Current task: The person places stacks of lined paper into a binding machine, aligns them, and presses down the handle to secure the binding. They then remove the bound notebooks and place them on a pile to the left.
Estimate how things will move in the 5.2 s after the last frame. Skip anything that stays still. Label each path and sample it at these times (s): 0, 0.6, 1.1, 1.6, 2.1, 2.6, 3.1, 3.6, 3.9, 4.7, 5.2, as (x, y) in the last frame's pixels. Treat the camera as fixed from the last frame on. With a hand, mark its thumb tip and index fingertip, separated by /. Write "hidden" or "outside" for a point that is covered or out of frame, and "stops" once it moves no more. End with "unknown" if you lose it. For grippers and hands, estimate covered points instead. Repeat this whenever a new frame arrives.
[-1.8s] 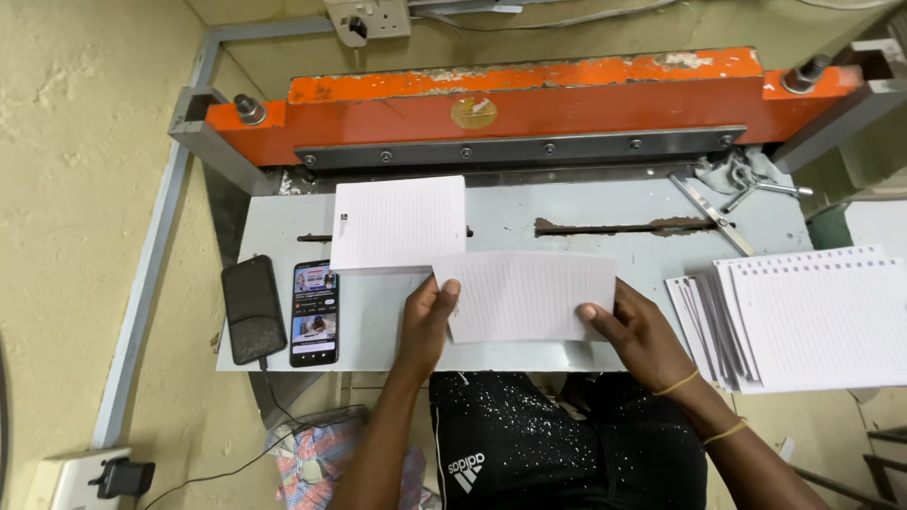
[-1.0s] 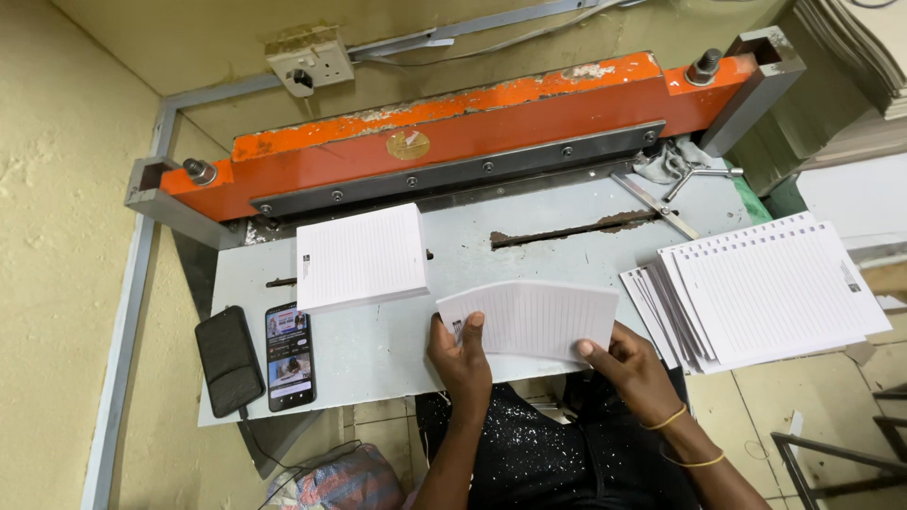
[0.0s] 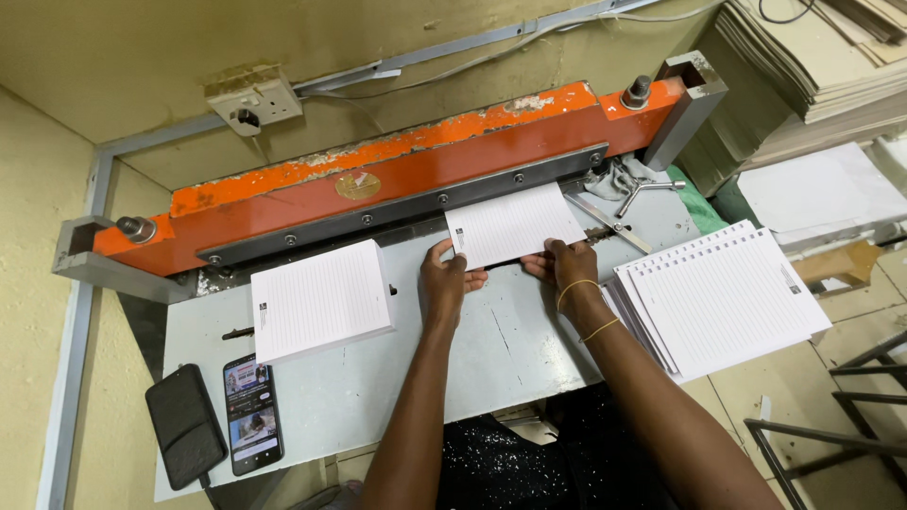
bundle of lined paper: (514, 225) (515, 230) (514, 228) (743, 277) (626, 371) stops
bundle of lined paper: hidden hidden hidden hidden (315, 299) (430, 351) (505, 372) (521, 332) (523, 334) (497, 367) (501, 377)
left hand: (459, 258)/(449, 244) (458, 260)/(452, 246) (384, 345)/(390, 332) (340, 339)/(335, 335) (323, 327)/(322, 324) (323, 397)/(318, 371) (432, 383)/(434, 370) (211, 398)/(197, 362) (221, 395)/(210, 362) (431, 394)/(438, 365) (440, 391)/(438, 383)
right hand: (547, 242)/(546, 245) (550, 241)/(549, 243) (552, 241)/(551, 247) (746, 364)/(734, 312) (504, 330)/(481, 324) (460, 328)/(462, 314) (536, 361)/(540, 359) (553, 350)/(576, 353) (555, 349)/(578, 356) (539, 359)/(585, 386) (532, 369)/(535, 366)

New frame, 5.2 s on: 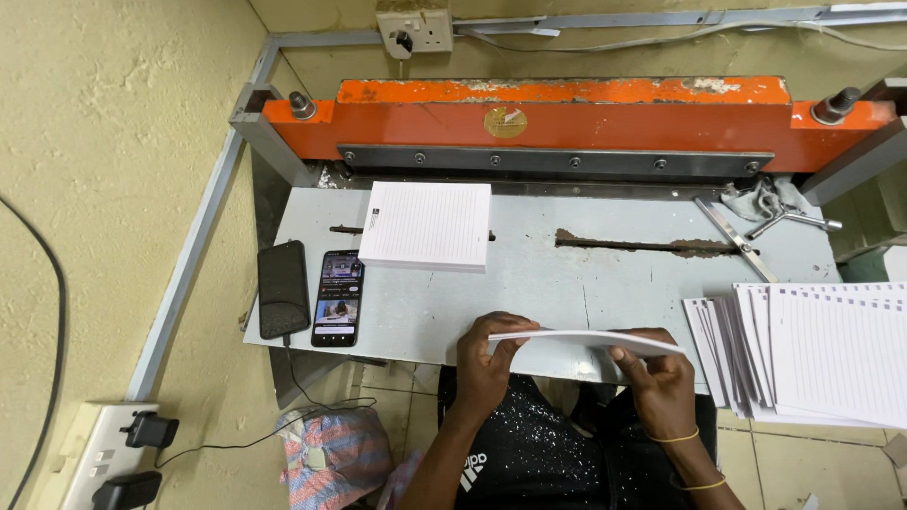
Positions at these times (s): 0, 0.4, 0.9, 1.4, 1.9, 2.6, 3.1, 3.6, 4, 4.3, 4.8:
bundle of lined paper: (584, 344) (582, 344) (605, 293) (636, 218) (635, 209) (638, 210) (638, 209) outside (861, 345) stops
bundle of lined paper: hidden hidden hidden hidden hidden hidden hidden hidden hidden (430, 215) (468, 245)
left hand: (525, 334)/(525, 326) (532, 332)/(528, 324) (560, 287)/(548, 274) (575, 225)/(567, 226) (574, 227)/(563, 218) (574, 227)/(564, 215) (574, 227)/(563, 214) (456, 265)/(457, 258) (445, 255)/(446, 251) (438, 248)/(445, 242) (375, 281)/(380, 276)
right hand: (613, 349)/(616, 349) (615, 349)/(615, 347) (642, 345)/(657, 352) (670, 254)/(662, 259) (668, 237)/(667, 244) (672, 236)/(673, 241) (672, 235)/(674, 239) outside (800, 401)/(808, 377) (581, 263)/(561, 263) (507, 247)/(505, 242)

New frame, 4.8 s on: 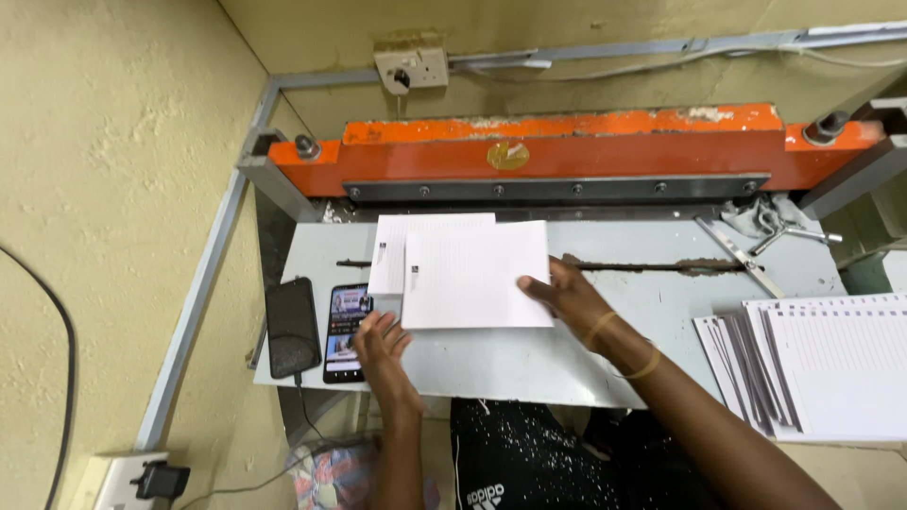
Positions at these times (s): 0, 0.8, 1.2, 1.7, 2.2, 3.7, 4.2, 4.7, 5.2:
bundle of lined paper: (476, 275) (602, 364) (617, 307) (633, 238) (636, 227) outside (885, 359) stops
bundle of lined paper: hidden hidden hidden hidden hidden hidden hidden (433, 242) (569, 331)
left hand: (386, 317)/(389, 308) (555, 349)/(552, 336) (572, 294)/(562, 281) (574, 259)/(560, 247) (582, 244)/(566, 228) (453, 299)/(452, 288) (444, 285)/(445, 282) (443, 291)/(440, 285) (510, 312)/(522, 310)
right hand: (516, 277)/(512, 270) (639, 370)/(637, 363) (655, 359)/(647, 380) (663, 266)/(657, 269) (670, 250)/(663, 253) outside (736, 390)/(725, 351) (464, 231)/(473, 230) (631, 339)/(624, 324)

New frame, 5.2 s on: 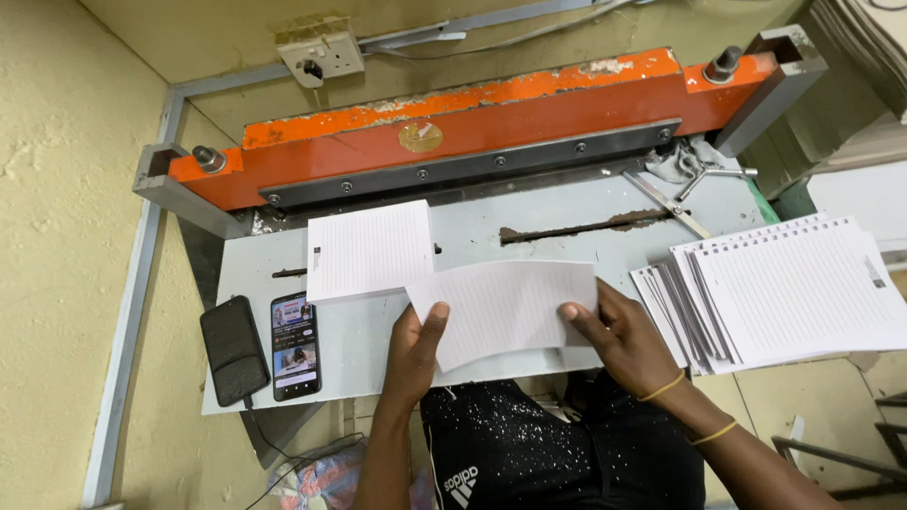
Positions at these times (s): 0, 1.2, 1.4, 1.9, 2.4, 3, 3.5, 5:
bundle of lined paper: (503, 309) (566, 208) (564, 199) (565, 194) (564, 194) (562, 194) (883, 236) (790, 282)
left hand: (439, 301)/(456, 296) (519, 219)/(508, 222) (510, 232)/(498, 223) (513, 222)/(500, 207) (515, 222)/(501, 207) (509, 221)/(491, 204) (392, 293)/(390, 284) (419, 294)/(433, 286)
right hand: (563, 307)/(557, 292) (597, 237)/(597, 249) (593, 222)/(590, 228) (596, 209)/(591, 218) (596, 209)/(593, 218) (594, 212)/(590, 218) (832, 346)/(809, 299) (547, 309)/(541, 299)

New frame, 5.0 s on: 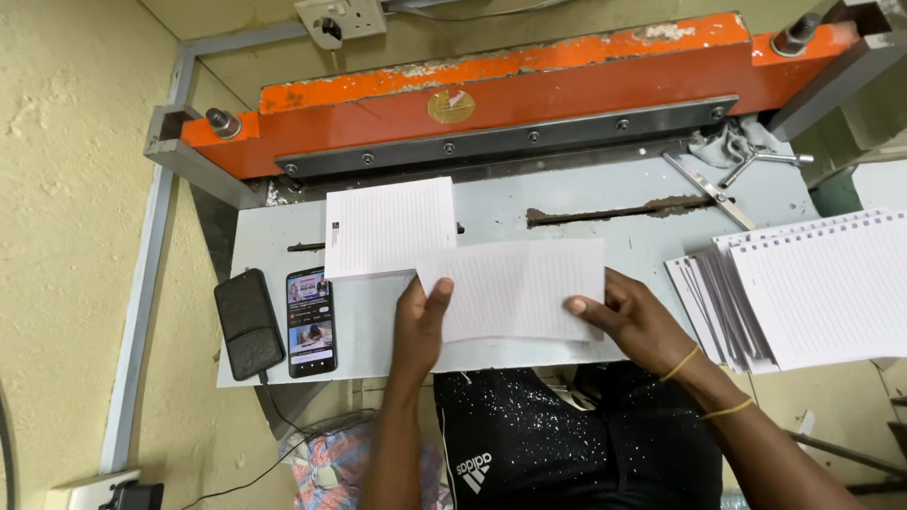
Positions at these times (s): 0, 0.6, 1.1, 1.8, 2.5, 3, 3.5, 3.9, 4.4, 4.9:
bundle of lined paper: (516, 290) (555, 316) (576, 223) (588, 180) (590, 180) (593, 178) outside (837, 283) (842, 292) (842, 292)
bundle of lined paper: hidden hidden hidden hidden hidden hidden hidden hidden (387, 223) (456, 254)
left hand: (442, 283)/(456, 275) (511, 311)/(507, 308) (540, 219)/(515, 214) (539, 206)/(527, 194) (541, 204)/(529, 191) (544, 209)/(531, 193) (422, 273)/(421, 259) (412, 262)/(414, 262) (404, 250)/(407, 254) (362, 265)/(365, 257)
right hand: (575, 304)/(567, 294) (601, 320)/(602, 312) (622, 263)/(614, 272) (631, 200)/(624, 204) (634, 198)/(629, 204) (640, 198)/(636, 204) outside (769, 365)/(764, 325) (463, 224)/(454, 236) (506, 247)/(498, 238)

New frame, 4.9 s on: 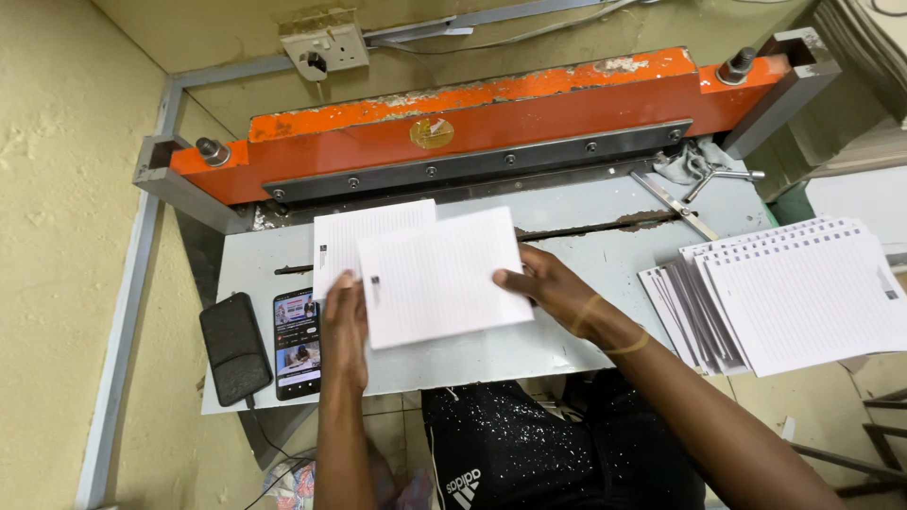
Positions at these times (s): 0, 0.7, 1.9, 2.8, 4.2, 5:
bundle of lined paper: (444, 278) (565, 341) (578, 199) (580, 198) (837, 273) (793, 295)
left hand: (352, 290)/(355, 282) (511, 325)/(508, 321) (519, 226)/(507, 216) (522, 221)/(509, 206) (405, 290)/(401, 279) (399, 281)/(389, 276)
right hand: (490, 270)/(483, 261) (601, 338)/(599, 330) (606, 220)/(604, 225) (608, 219)/(607, 223) (844, 363)/(848, 321) (399, 235)/(422, 227)

